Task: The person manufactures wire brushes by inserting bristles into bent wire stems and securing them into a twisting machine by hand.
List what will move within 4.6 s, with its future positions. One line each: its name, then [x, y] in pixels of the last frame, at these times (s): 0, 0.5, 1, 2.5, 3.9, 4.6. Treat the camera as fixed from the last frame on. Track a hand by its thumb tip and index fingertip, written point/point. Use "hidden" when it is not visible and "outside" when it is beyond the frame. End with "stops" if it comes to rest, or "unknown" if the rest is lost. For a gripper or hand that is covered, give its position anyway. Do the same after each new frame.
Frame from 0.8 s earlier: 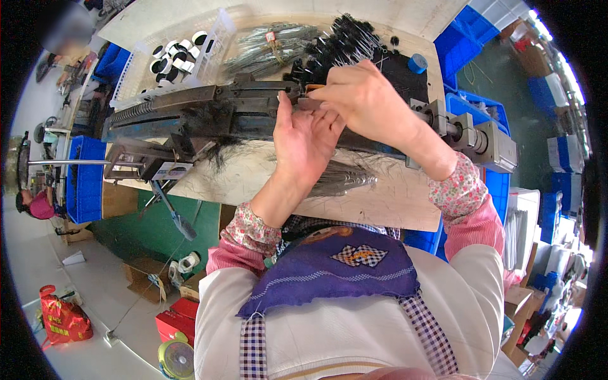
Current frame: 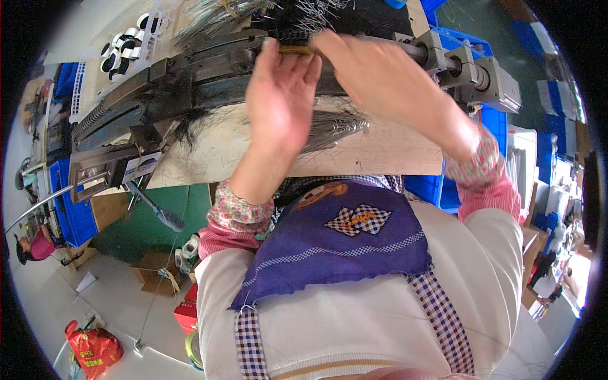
small yellow comb tool: [295, 48] [319, 85] [319, 85] [319, 85] [360, 103] [285, 41]
bent wire stem: hidden hidden [380, 95] [321, 48] [315, 41] hidden
left hand: [267, 42]/[295, 39] [250, 163]/[207, 134] [186, 182]/[146, 190] [301, 52]/[296, 57] [190, 124]/[205, 126] [294, 41]/[311, 56]
right hand: [339, 67]/[328, 50] [348, 132]/[346, 127] [414, 72]/[413, 66] [330, 49]/[323, 37] [360, 91]/[369, 81] [307, 38]/[295, 32]

